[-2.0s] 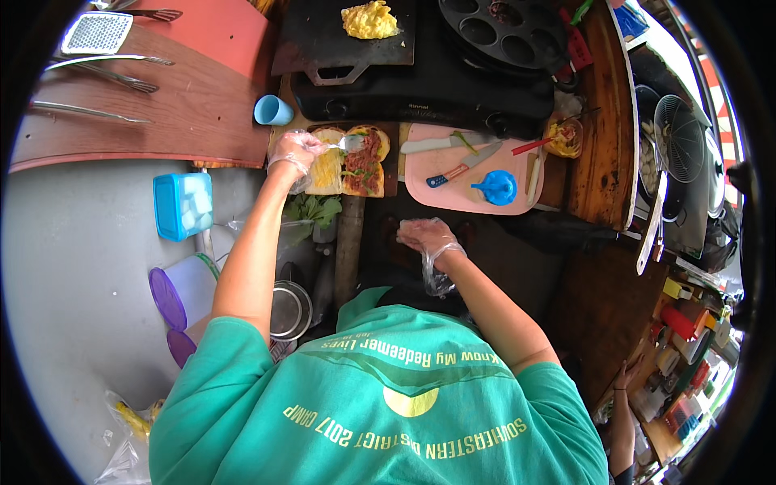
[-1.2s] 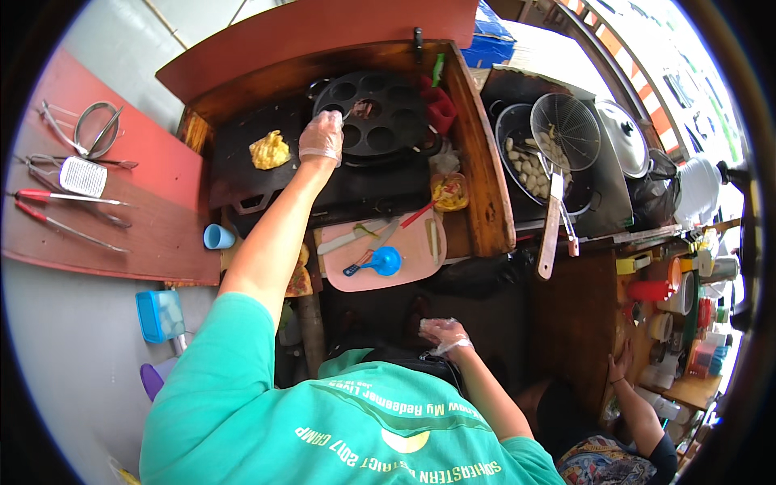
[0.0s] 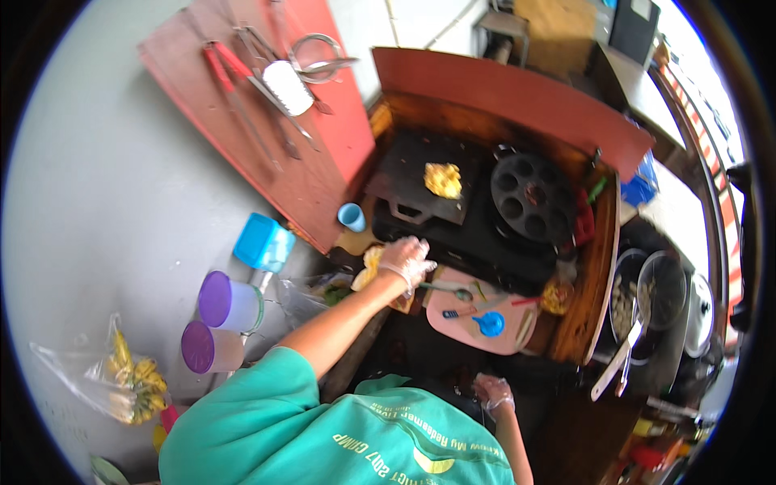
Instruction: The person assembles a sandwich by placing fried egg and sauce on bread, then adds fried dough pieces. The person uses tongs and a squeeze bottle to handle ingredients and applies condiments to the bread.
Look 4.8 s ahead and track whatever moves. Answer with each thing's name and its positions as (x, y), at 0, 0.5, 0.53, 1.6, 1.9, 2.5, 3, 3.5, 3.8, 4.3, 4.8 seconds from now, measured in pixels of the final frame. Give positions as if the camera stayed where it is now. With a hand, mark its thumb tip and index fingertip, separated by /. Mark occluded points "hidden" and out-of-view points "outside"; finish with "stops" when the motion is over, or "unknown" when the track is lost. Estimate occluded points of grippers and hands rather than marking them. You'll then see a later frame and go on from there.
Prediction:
red-handled metal tongs: (252, 103) (256, 101) (256, 98) (407, 175) (371, 199) (353, 278) (362, 267) (336, 264) (338, 164) (296, 106) (260, 98)
fried egg: (443, 181) (443, 181) (443, 181) (439, 158) (421, 174) (396, 286) (401, 281) stops
left hand: (428, 261)/(420, 254) (238, 101)/(238, 99) (236, 98)/(236, 96) (392, 194)/(398, 186) (351, 220)/(353, 207) (327, 288)/(332, 276) (340, 275)/(344, 263) (313, 304)/(321, 284) (269, 148)/(282, 134) (268, 75)/(276, 71) (264, 138)/(289, 100)
right hand: (481, 380)/(479, 377) (476, 376)/(479, 379) (476, 377)/(479, 381) (453, 440)/(453, 447) (459, 429)/(457, 435) (491, 428)/(493, 434) (476, 438)/(476, 442) (475, 414)/(474, 422) (481, 405)/(481, 413) (476, 418)/(478, 417) (482, 327)/(504, 323)

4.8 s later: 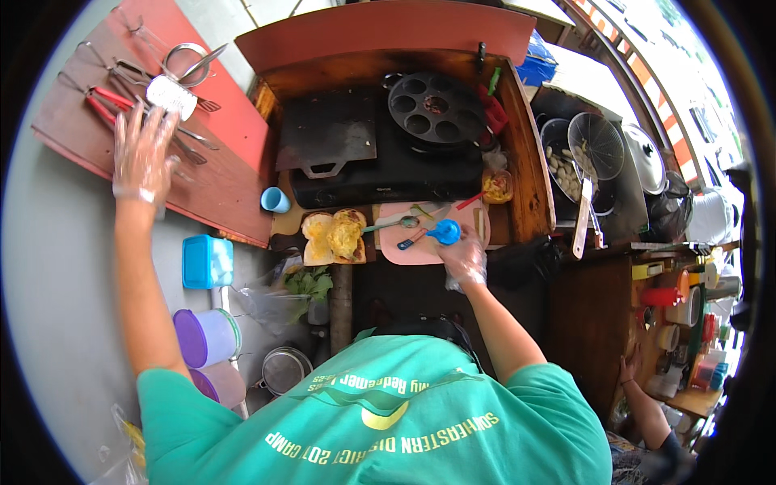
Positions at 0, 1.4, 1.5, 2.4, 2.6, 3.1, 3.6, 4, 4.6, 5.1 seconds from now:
red squeeze bottle: (661, 296) (659, 293) (661, 293) (283, 226) (284, 215) (321, 197) (327, 195) (317, 197) (326, 207) (312, 225)
left hand: (164, 157)/(174, 111) (403, 339)/(399, 324) (408, 334)/(403, 320) (286, 219)/(279, 194) (306, 212)/(281, 190) (345, 204)/(327, 185) (349, 204)/(338, 194) (340, 203)/(327, 194) (346, 214)/(333, 207) (334, 231)/(317, 212)
right hand: (441, 241)/(460, 229) (665, 279)/(672, 291) (665, 279)/(675, 292) (349, 257)/(346, 245) (394, 292)/(390, 283) (475, 346)/(484, 344) (475, 383)/(483, 382) (472, 385)/(480, 386) (408, 270)/(412, 261) (394, 235)/(384, 222)

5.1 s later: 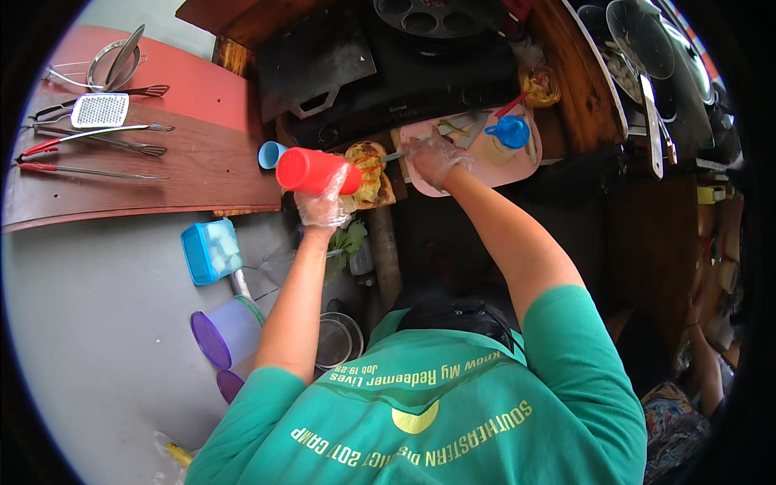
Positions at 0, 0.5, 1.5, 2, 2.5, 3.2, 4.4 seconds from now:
metal spoon with green handle: (406, 150) (449, 130) (447, 141) stops
red squeeze bottle: (318, 173) (320, 181) (325, 132) (312, 144) (311, 175) (656, 268) hidden
left hand: (345, 173)/(319, 156) (350, 183)/(326, 166) (352, 129)/(334, 124) (337, 137)/(324, 135) (334, 167)/(310, 158) (628, 264)/(652, 284) (81, 174)/(82, 156)
right hand: (424, 162)/(410, 148) (447, 164)/(444, 154) (521, 282)/(521, 277) (527, 297)/(531, 302) (541, 300)/(545, 303) (615, 298)/(620, 253) (702, 257)/(703, 264)

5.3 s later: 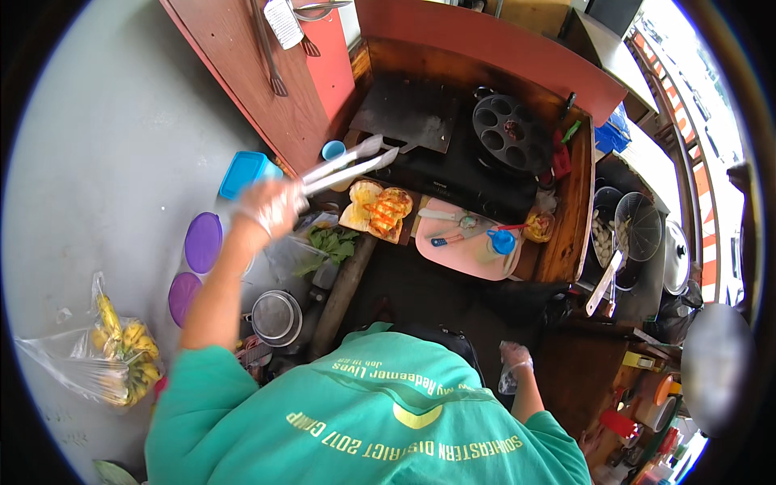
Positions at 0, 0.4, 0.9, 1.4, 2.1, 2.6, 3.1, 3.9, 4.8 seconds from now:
red-handled metal tongs: (325, 177) (326, 265) (329, 256) (327, 255) (339, 248) (354, 250) (357, 249) (310, 51) (277, 21)
bread slice with yellow spread: (360, 205) (360, 205) (360, 205) (360, 205) (367, 200) (389, 209) stops
left hand: (289, 200)/(290, 193) (323, 296)/(318, 282) (329, 287)/(324, 275) (328, 286)/(323, 273) (324, 284)/(324, 268) (324, 276)/(338, 263) (326, 267)/(344, 254) (280, 14)/(297, 7) (291, 54)/(319, 18)
right hand: (501, 346)/(502, 349) (495, 356)/(498, 360) (500, 350)/(500, 356) (494, 370)/(494, 374) (492, 367)/(493, 371) (489, 372)/(490, 375) (486, 374)/(486, 378) (467, 376)/(472, 375) (519, 352)/(518, 358)

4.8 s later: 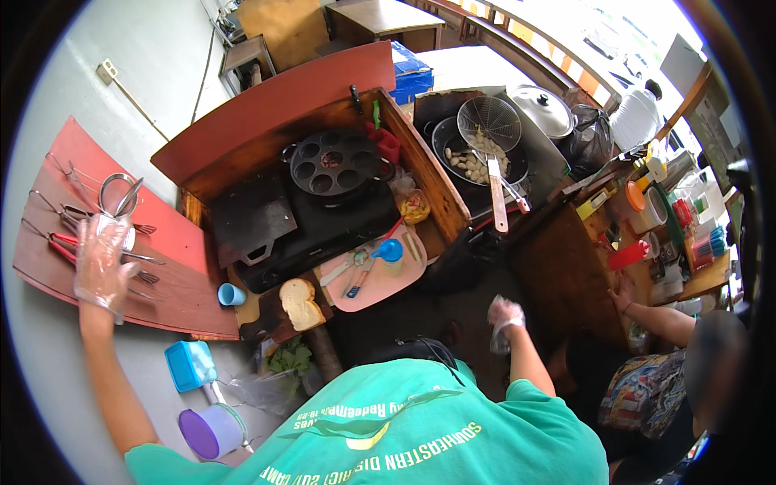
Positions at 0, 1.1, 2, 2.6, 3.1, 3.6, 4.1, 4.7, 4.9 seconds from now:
wire skimmer with wooden handle: (493, 167) (464, 147) (448, 153) (421, 140) (434, 138) (434, 148) (443, 143) (451, 153) (453, 152)
metal tongs with pink end: (509, 189) (526, 178) (550, 185) (538, 186) (527, 196) (518, 192) (503, 187) (506, 190) (510, 190)
left hand: (132, 263)/(126, 223) (467, 203)/(455, 200) (396, 197)/(401, 178) (369, 184)/(376, 161) (385, 177)/(394, 155) (395, 197)/(403, 170) (407, 191)/(416, 165) (417, 203)/(417, 177) (405, 213)/(411, 181)
right hand: (495, 301)/(498, 306) (541, 191)/(540, 210) (566, 205)/(566, 203) (553, 185)/(543, 198) (541, 210)/(527, 231) (516, 218)/(513, 226) (505, 215)/(500, 223) (510, 213)/(503, 220) (513, 213)/(509, 221)

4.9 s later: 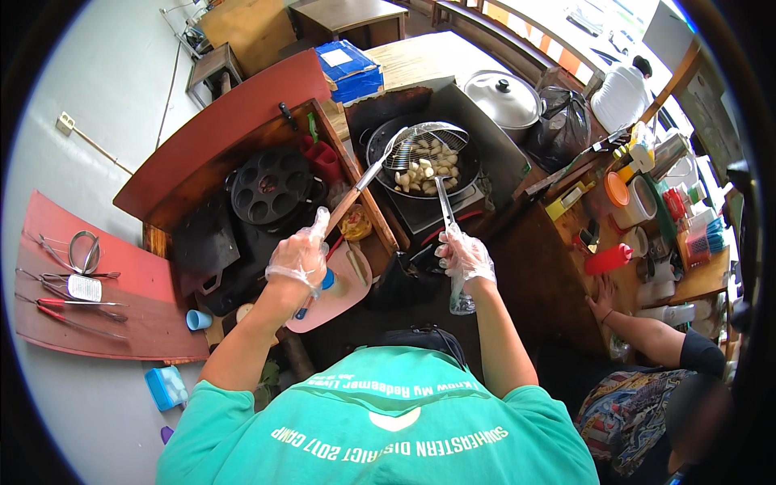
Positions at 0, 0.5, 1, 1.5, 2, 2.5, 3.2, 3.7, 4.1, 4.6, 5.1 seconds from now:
wire skimmer with wooden handle: (372, 171) (377, 153) (396, 174) stops
metal tongs with pink end: (445, 205) (439, 200) (433, 197) stops
small red spatula: (330, 253) (330, 253) (330, 253) (330, 253) (330, 253) hidden hidden hidden hidden (316, 248) (241, 337)
left hand: (316, 248)/(322, 212) (345, 215)/(347, 190) (340, 226)/(339, 197) (347, 243)/(336, 207) (302, 247)/(296, 243) (330, 249)/(326, 243) (331, 236)/(333, 242) (331, 240)/(334, 238) (331, 236)/(341, 241) (307, 257)/(311, 263) (240, 356)/(244, 356)
right hand: (447, 232)/(445, 240) (438, 236)/(438, 241) (433, 235)/(431, 243) (435, 230)/(429, 240) (447, 251)/(443, 253) (483, 300)/(483, 304) (477, 328)/(477, 330) (488, 330)/(489, 337) (493, 321)/(495, 327) (441, 308)/(447, 309) (319, 351)/(339, 339)

